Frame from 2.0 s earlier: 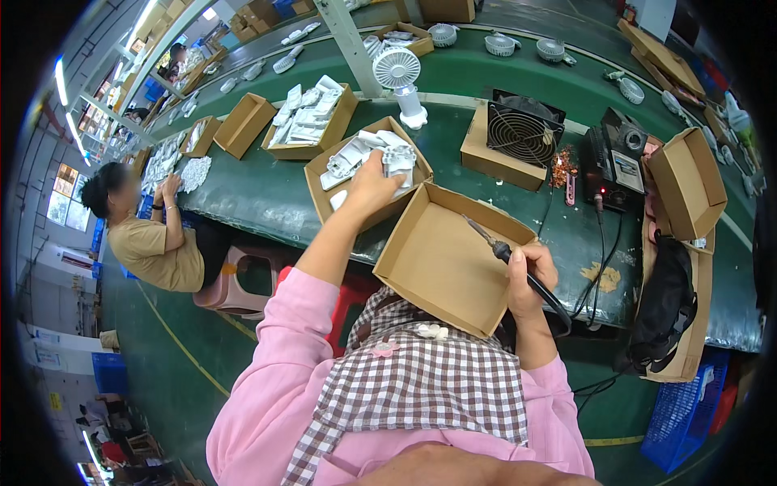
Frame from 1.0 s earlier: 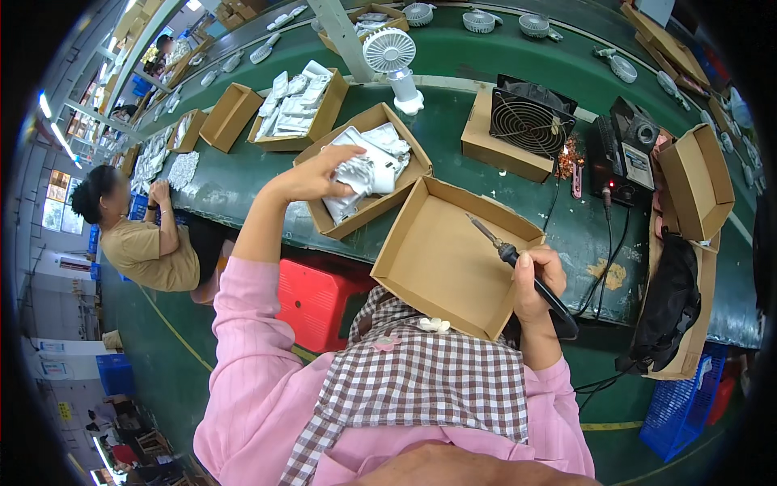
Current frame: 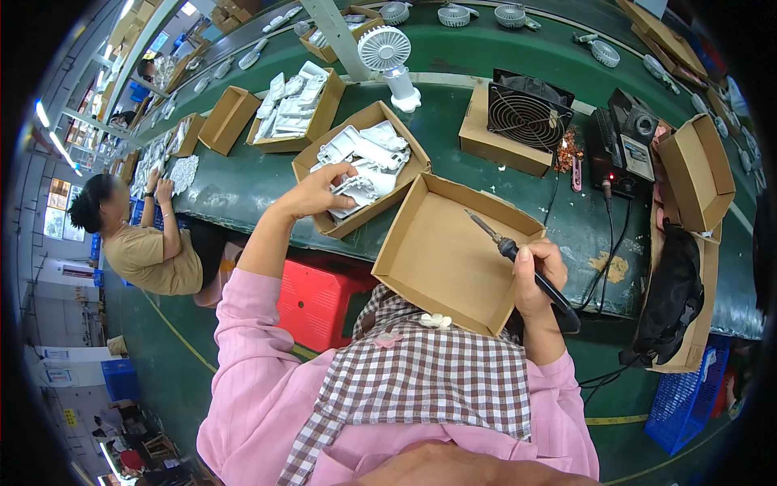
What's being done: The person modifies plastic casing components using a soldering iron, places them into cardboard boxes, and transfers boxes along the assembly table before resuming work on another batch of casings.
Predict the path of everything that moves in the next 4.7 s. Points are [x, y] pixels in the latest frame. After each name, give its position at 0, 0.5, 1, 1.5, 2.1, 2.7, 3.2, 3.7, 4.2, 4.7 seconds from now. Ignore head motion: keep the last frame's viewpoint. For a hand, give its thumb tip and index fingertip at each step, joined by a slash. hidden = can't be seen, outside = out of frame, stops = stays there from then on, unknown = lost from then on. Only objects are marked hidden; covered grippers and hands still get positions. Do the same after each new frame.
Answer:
soldering iron: [520, 259] [521, 259] [520, 260] [519, 259] [528, 251] [528, 223] [531, 223] [546, 217] [569, 210] [543, 220]
stack of white plastic casings: [354, 190] [343, 169] [339, 188] [347, 189] [351, 184] [313, 152] [327, 149] [336, 140] [450, 146] [449, 147]
left hand: [352, 206]/[354, 179] [347, 178]/[341, 151] [330, 198]/[344, 165] [334, 204]/[343, 173] [341, 202]/[338, 161] [318, 169]/[330, 147] [334, 164]/[338, 139] [342, 161]/[353, 126] [461, 174]/[448, 131] [467, 171]/[441, 133]
right hand: [523, 249]/[525, 254] [524, 250]/[527, 254] [520, 251]/[525, 255] [521, 251]/[526, 254] [532, 240]/[535, 246] [530, 211]/[533, 219] [534, 210]/[537, 219] [550, 203]/[552, 211] [594, 205]/[579, 203] [544, 217]/[552, 215]

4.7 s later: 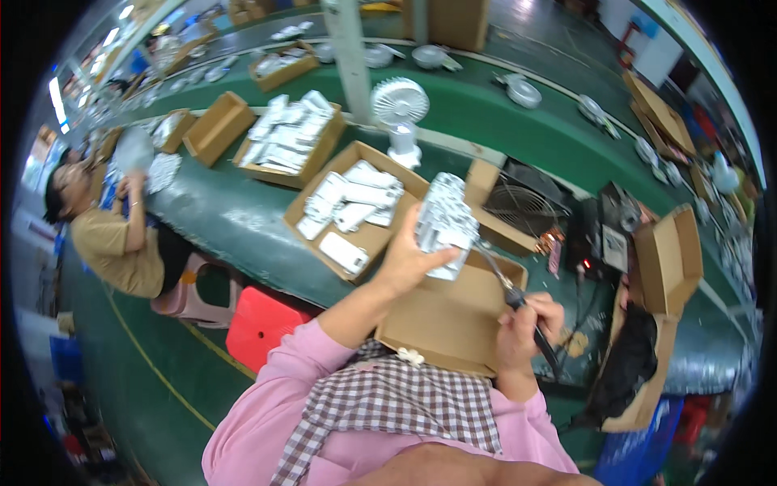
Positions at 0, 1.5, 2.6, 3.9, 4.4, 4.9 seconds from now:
soldering iron: [523, 310] [513, 293] [522, 300] [513, 294] stops
right hand: [524, 308]/[531, 306] [514, 284]/[516, 292] [530, 295]/[529, 298] [515, 284]/[518, 292] stops

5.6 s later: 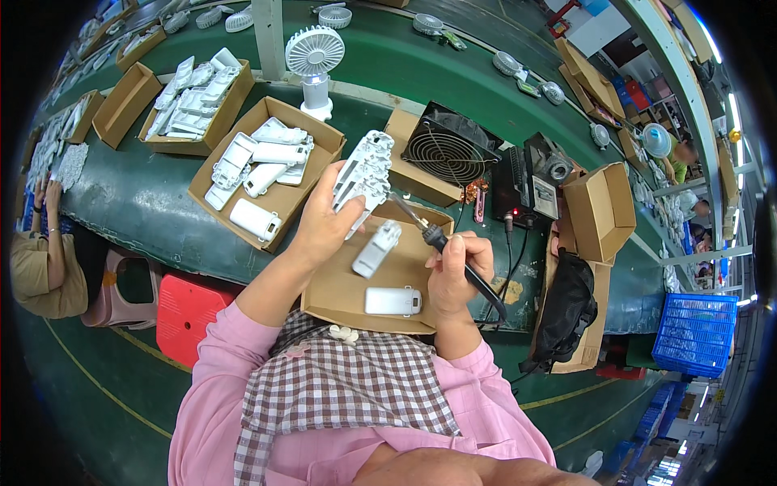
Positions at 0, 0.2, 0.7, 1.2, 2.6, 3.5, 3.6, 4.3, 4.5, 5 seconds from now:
stack of white plastic casings: [364, 177] [362, 175] [361, 175] [363, 177] [365, 179] [369, 183] [369, 183] [372, 188] [377, 193] [364, 197]
left hand: [367, 201]/[361, 168] [363, 199]/[356, 167] [363, 199]/[357, 168] [366, 200]/[361, 170] [366, 193]/[364, 178] [369, 200]/[369, 188] [369, 201]/[369, 189] [369, 194]/[375, 189] [367, 192]/[380, 190] [368, 194]/[373, 190]
right hand: [454, 240]/[455, 246] [437, 233]/[440, 244] [434, 232]/[437, 242] [438, 231]/[440, 241] [440, 232]/[442, 242] [439, 229]/[441, 240] [438, 229]/[441, 239] [460, 240]/[460, 246] [458, 240]/[458, 246] [441, 230]/[442, 240]

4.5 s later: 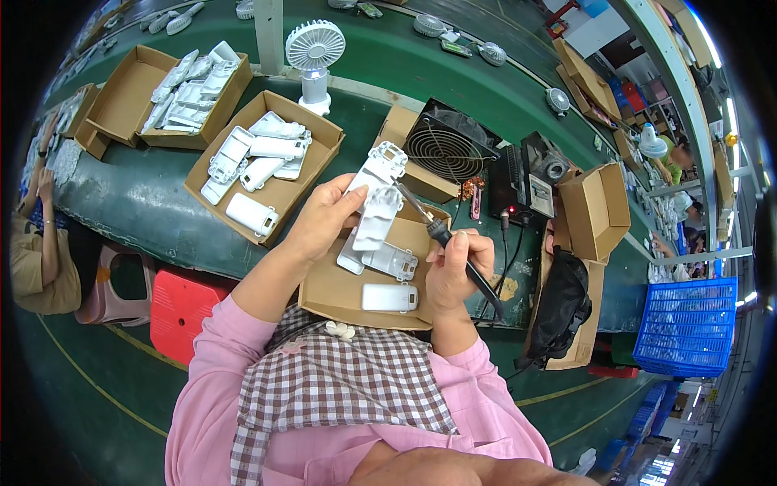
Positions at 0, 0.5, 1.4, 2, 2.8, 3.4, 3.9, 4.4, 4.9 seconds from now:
soldering iron: [452, 245] [438, 239] [439, 238] [448, 239] [442, 238] [435, 236] stops
stack of white plastic casings: [378, 188] [365, 192] [367, 197] [372, 196] [386, 251] stops
stack of white plastic casings: [267, 147] [267, 147] [267, 147] [267, 147] [284, 146] [279, 166] [266, 144] [270, 165] [263, 177]
left hand: [366, 188]/[379, 186] [367, 189]/[373, 185] [371, 196]/[378, 192] [374, 197]/[379, 194] [278, 157]/[279, 138] [268, 185]/[273, 156] [266, 158]/[264, 131] [243, 166]/[251, 151] [246, 181]/[267, 171]
right hand: [457, 237]/[457, 242] [440, 226]/[440, 237] [440, 225]/[441, 235] [453, 228]/[452, 238] [441, 225]/[443, 236] [434, 222]/[434, 231] stops

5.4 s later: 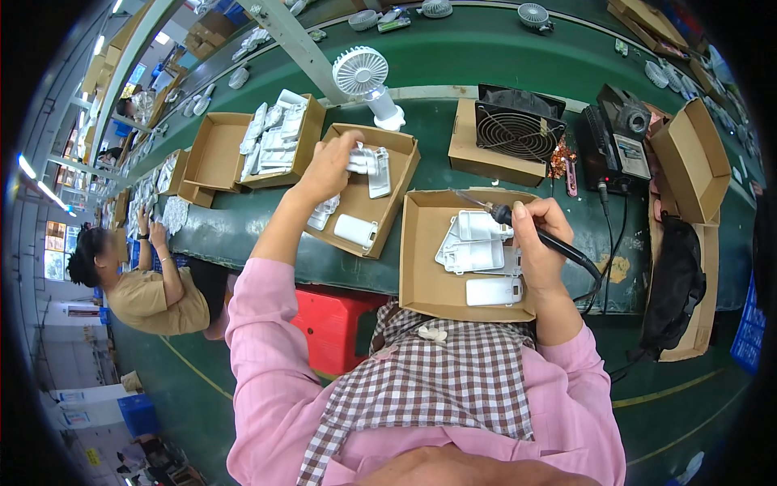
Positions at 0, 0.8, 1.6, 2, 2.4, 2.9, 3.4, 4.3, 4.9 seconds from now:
soldering iron: [520, 224] [530, 223] [545, 236] [530, 232] [531, 231] [533, 229] [530, 229] [538, 232] [529, 230]
stack of white plastic casings: [362, 160] [394, 181] [442, 199] [445, 199] [445, 199] [450, 201] [447, 200] [441, 198] [447, 201]
left hand: [343, 162]/[359, 140] [403, 184]/[396, 173] [458, 207]/[455, 192] [463, 207]/[456, 189] stops
right hand: [516, 207]/[521, 219] [528, 207]/[531, 218] [553, 222]/[555, 225] [531, 218]/[534, 227] unknown

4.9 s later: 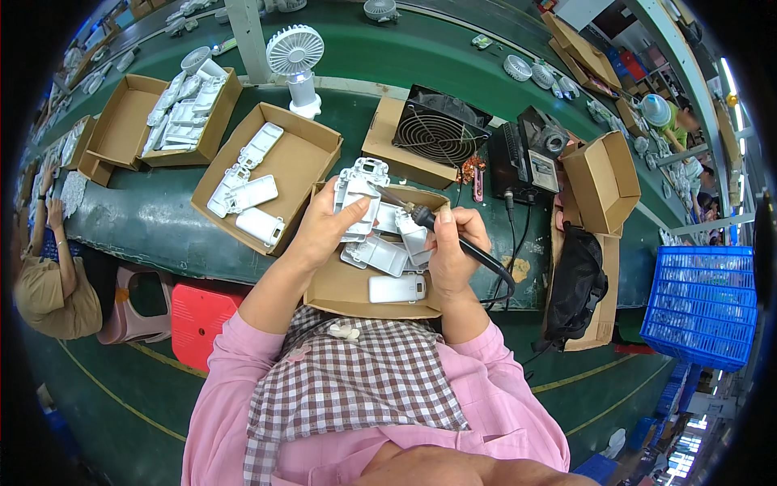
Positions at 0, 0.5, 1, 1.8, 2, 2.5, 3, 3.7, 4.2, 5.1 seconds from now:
left hand: [366, 199]/[366, 187] [368, 202]/[368, 188] [369, 203]/[367, 185] [359, 197]/[358, 173] [359, 199]/[359, 173] [359, 201]/[360, 175] [359, 201]/[359, 175] [362, 204]/[361, 178] [363, 205]/[362, 180] [355, 190]/[363, 185]

